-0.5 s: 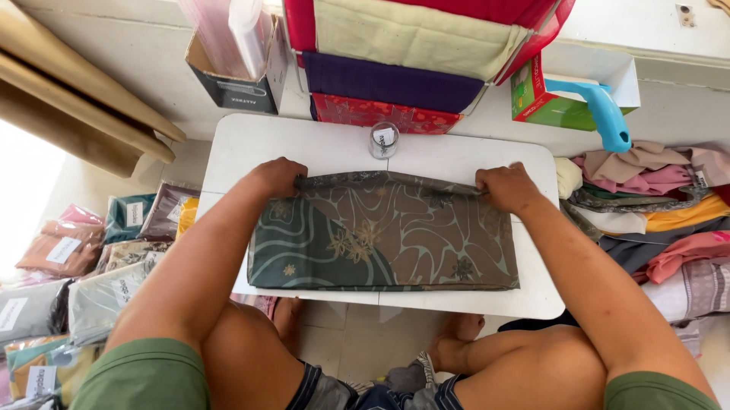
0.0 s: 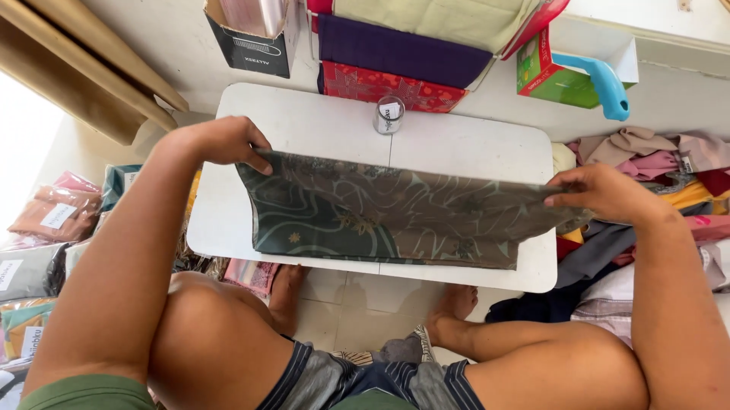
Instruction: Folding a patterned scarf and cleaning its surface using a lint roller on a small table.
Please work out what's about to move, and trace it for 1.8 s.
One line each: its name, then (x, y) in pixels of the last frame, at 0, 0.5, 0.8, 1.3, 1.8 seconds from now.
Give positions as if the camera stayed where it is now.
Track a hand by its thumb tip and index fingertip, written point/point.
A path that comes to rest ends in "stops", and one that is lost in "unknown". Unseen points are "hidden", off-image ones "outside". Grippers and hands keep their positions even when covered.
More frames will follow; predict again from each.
dark patterned scarf: (390, 212) (400, 134) (385, 187) (375, 204) (373, 205)
left hand: (262, 173)/(268, 162) (239, 126)/(246, 116) (253, 226)/(268, 218) (282, 212)/(296, 170) (273, 215)/(281, 168)
right hand: (553, 201)/(549, 197) (589, 175)/(585, 158) (513, 260)/(504, 246) (470, 238)/(459, 178) (467, 245)/(459, 191)

